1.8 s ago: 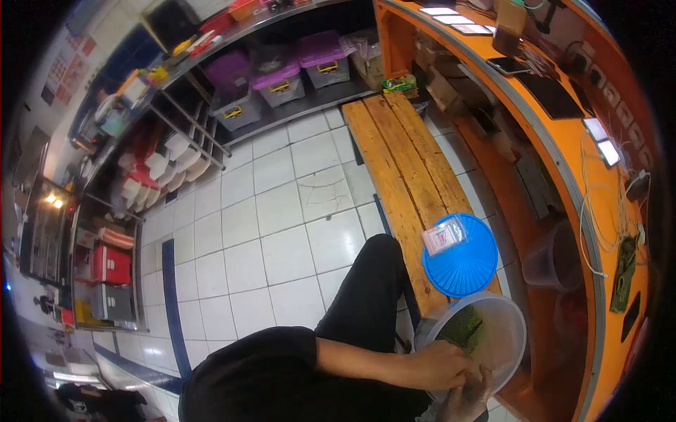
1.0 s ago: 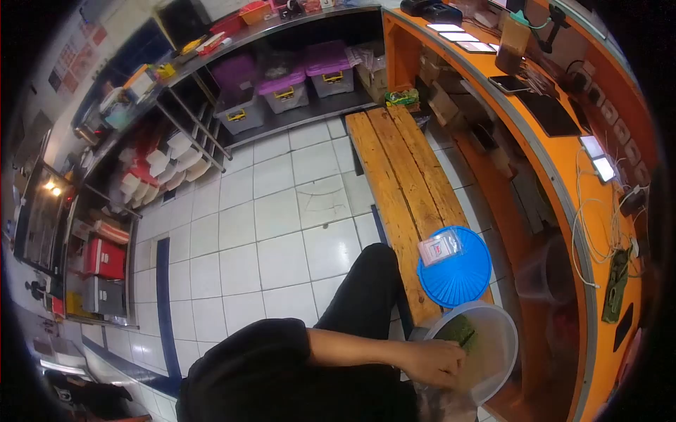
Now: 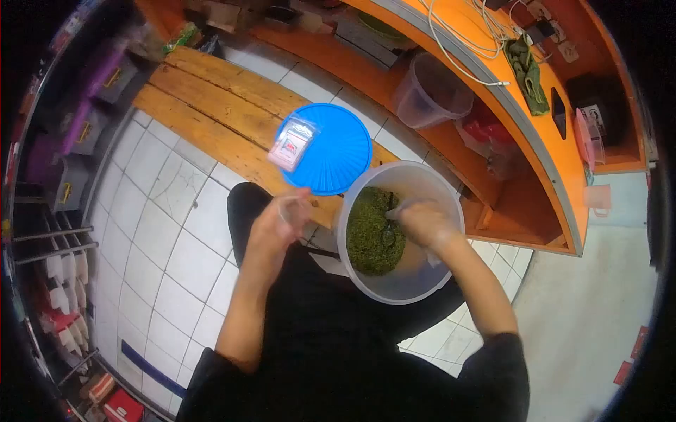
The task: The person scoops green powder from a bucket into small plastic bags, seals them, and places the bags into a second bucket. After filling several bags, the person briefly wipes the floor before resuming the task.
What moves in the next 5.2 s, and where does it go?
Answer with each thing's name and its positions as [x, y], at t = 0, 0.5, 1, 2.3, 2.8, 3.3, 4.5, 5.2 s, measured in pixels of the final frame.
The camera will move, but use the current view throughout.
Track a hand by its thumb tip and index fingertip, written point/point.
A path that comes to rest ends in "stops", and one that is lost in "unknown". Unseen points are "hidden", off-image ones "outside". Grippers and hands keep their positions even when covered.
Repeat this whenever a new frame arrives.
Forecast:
black spoon: [392, 209] [406, 205] [410, 224] [455, 241] [401, 211] stops
small clear zip bag: [289, 211] [277, 212] [278, 215] [395, 252] [416, 244] [413, 273] [407, 271] [442, 143]
left hand: [287, 221]/[307, 194] [268, 199]/[294, 200] [274, 212]/[289, 205] [414, 269]/[404, 220] [394, 259]/[403, 215] [401, 272]/[400, 266] [399, 262]/[398, 263] [341, 227]/[345, 210]
right hand: [406, 222]/[398, 215] [411, 210]/[409, 210] [411, 231]/[414, 227] [486, 262]/[487, 247] [430, 259]/[430, 251] [426, 282]/[430, 271] [414, 274]/[416, 266] [466, 146]/[444, 148]

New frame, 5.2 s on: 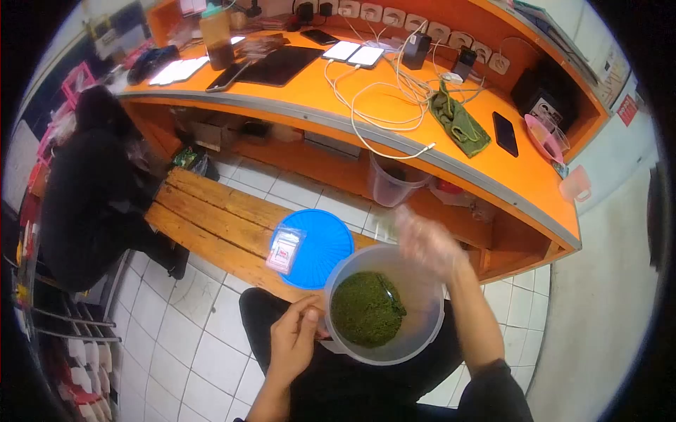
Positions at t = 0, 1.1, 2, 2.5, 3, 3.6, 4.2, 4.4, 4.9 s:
pack of small plastic bags with red-and-white label: [284, 249] [289, 242] [319, 323] [335, 313] [371, 323] [362, 316] [369, 320] [369, 319] [363, 326]
left hand: [312, 310]/[317, 298] [301, 260]/[273, 240] [326, 338]/[301, 307] [226, 374]/[197, 329] outside/[171, 421] outside/[190, 405] outside/[200, 391] outside/[198, 391] outside/[223, 386]
right hand: [405, 220]/[393, 227] [443, 298]/[438, 283] [340, 318]/[333, 302] [364, 315]/[356, 309] [385, 328]/[375, 327] [379, 314]/[365, 316] [378, 320]/[367, 319] [384, 314]/[369, 314] [383, 318]/[361, 319]

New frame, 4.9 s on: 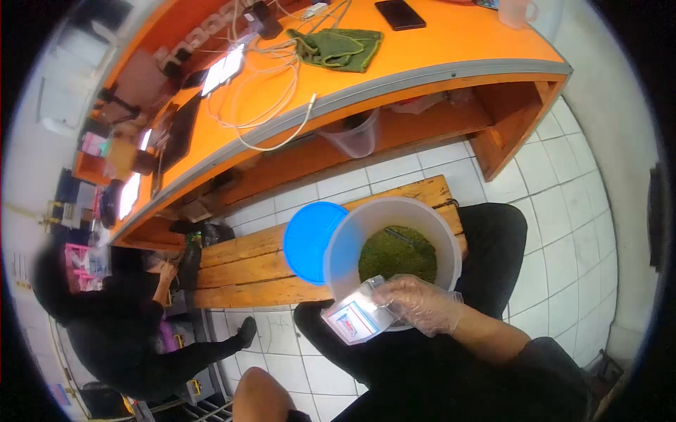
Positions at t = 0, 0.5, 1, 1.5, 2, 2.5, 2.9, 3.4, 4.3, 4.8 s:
pack of small plastic bags with red-and-white label: [359, 314] [349, 313] [372, 304] [367, 297] [366, 295] [361, 299] [316, 266] [308, 259] stops
small clear zip bag: hidden hidden hidden hidden hidden [320, 317] [325, 293] [355, 308] [369, 296] [370, 295]
left hand: outside/[175, 419] [362, 331]/[305, 294] [352, 334]/[320, 301] [357, 330]/[308, 304] [358, 330]/[306, 305] [356, 329]/[308, 306] [313, 288]/[283, 283] [319, 309]/[314, 311] [372, 315]/[377, 310] [372, 307]/[368, 302]
right hand: [379, 294]/[365, 303] [346, 312]/[342, 312] [347, 327]/[345, 320] [339, 317]/[337, 306] [331, 309]/[331, 305] [321, 315]/[327, 315] [325, 286]/[332, 279] [362, 294]/[360, 287] [378, 313]/[378, 288] [379, 300]/[371, 286]

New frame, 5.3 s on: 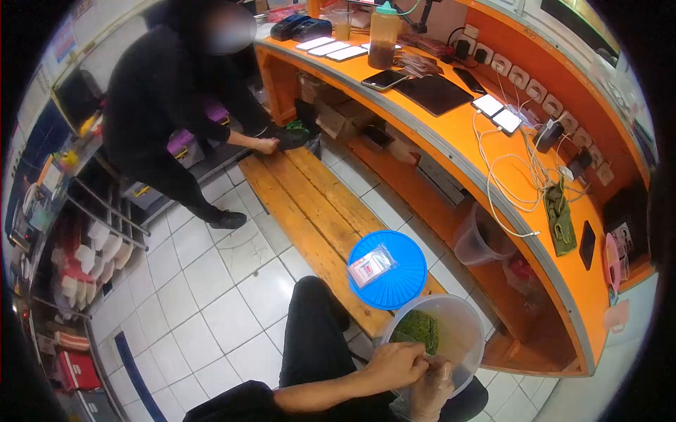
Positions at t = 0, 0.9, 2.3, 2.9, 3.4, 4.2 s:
small clear zip bag: [429, 359] [436, 356] [430, 391] [441, 365] [415, 377] [424, 375]
left hand: [425, 363]/[416, 360] [430, 363]/[422, 361] [426, 397]/[449, 372] [345, 295]/[337, 292] [343, 298]/[346, 305] [337, 298]/[345, 316]
right hand: [418, 362]/[430, 361] [422, 367]/[438, 351] [452, 389]/[422, 383] [446, 374]/[448, 362] [384, 404]/[411, 366] [409, 394]/[418, 364]

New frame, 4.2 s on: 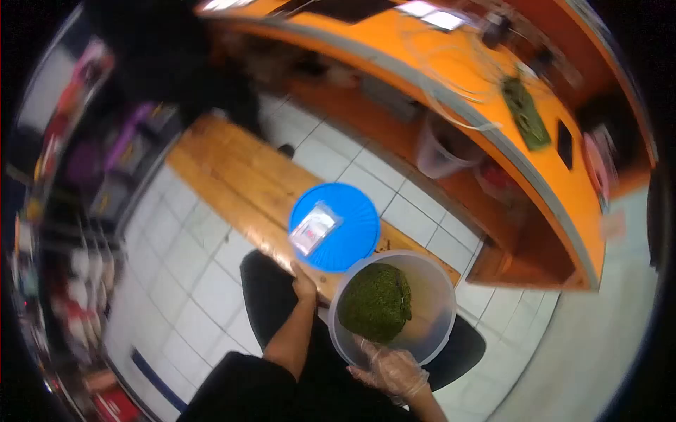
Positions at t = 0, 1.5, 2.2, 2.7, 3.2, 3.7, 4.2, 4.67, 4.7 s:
black spoon: [402, 292] [402, 292] [402, 292] [411, 286] [408, 279] [405, 272] [438, 296] [446, 314] [443, 317]
small clear zip bag: [368, 348] [403, 352] [365, 398] [312, 335] [312, 309] [320, 315] [325, 333] [389, 354] [392, 357]
left hand: [290, 261]/[307, 273] [321, 322]/[307, 323] [369, 407]/[378, 378] [321, 354]/[321, 320] [305, 298]/[325, 302] [315, 303]/[332, 306] [335, 346]/[336, 313] [392, 357]/[396, 331] [396, 359]/[401, 333]
right hand: [351, 369]/[362, 335] [400, 376]/[410, 342] [375, 401]/[358, 392] [390, 297]/[393, 301] [411, 287]/[413, 279] [389, 280]/[394, 280] [444, 321]/[444, 315] [457, 341]/[459, 333] [454, 345]/[457, 337]

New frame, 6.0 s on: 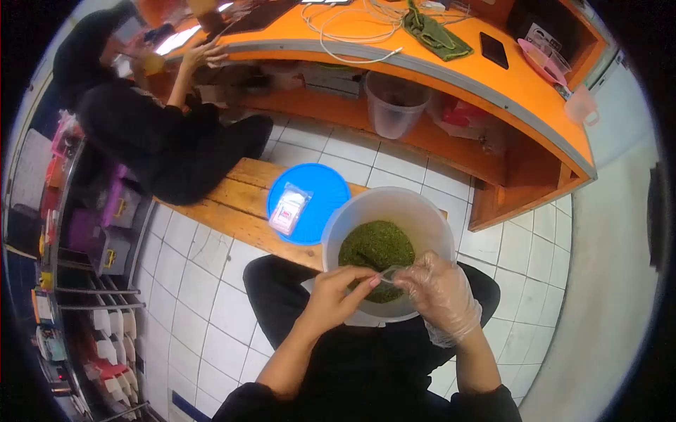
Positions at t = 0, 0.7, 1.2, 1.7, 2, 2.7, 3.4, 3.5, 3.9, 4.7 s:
pack of small plastic bags with red-and-white label: [289, 209] [289, 209] [289, 209] [289, 209] [291, 202] [306, 293] [340, 307] [342, 309] [319, 294] [296, 202]
small clear zip bag: [387, 279] [351, 291] [350, 191] hidden hidden hidden hidden hidden hidden hidden
left hand: [374, 282]/[373, 273] [337, 287]/[334, 284] [297, 267]/[293, 255] [301, 251]/[297, 247] [301, 214]/[275, 199] [323, 301]/[294, 272] [345, 315]/[335, 284] [343, 316]/[335, 285] [332, 306]/[306, 268] [382, 290]/[377, 281]
right hand: [405, 283]/[405, 277] [370, 292]/[381, 261] [358, 179]/[356, 193] [414, 180]/[412, 176] [426, 262]/[426, 255] [313, 292]/[311, 282] [349, 314]/[343, 303] [352, 314]/[348, 304] [409, 274]/[404, 278] [383, 291]/[404, 273]

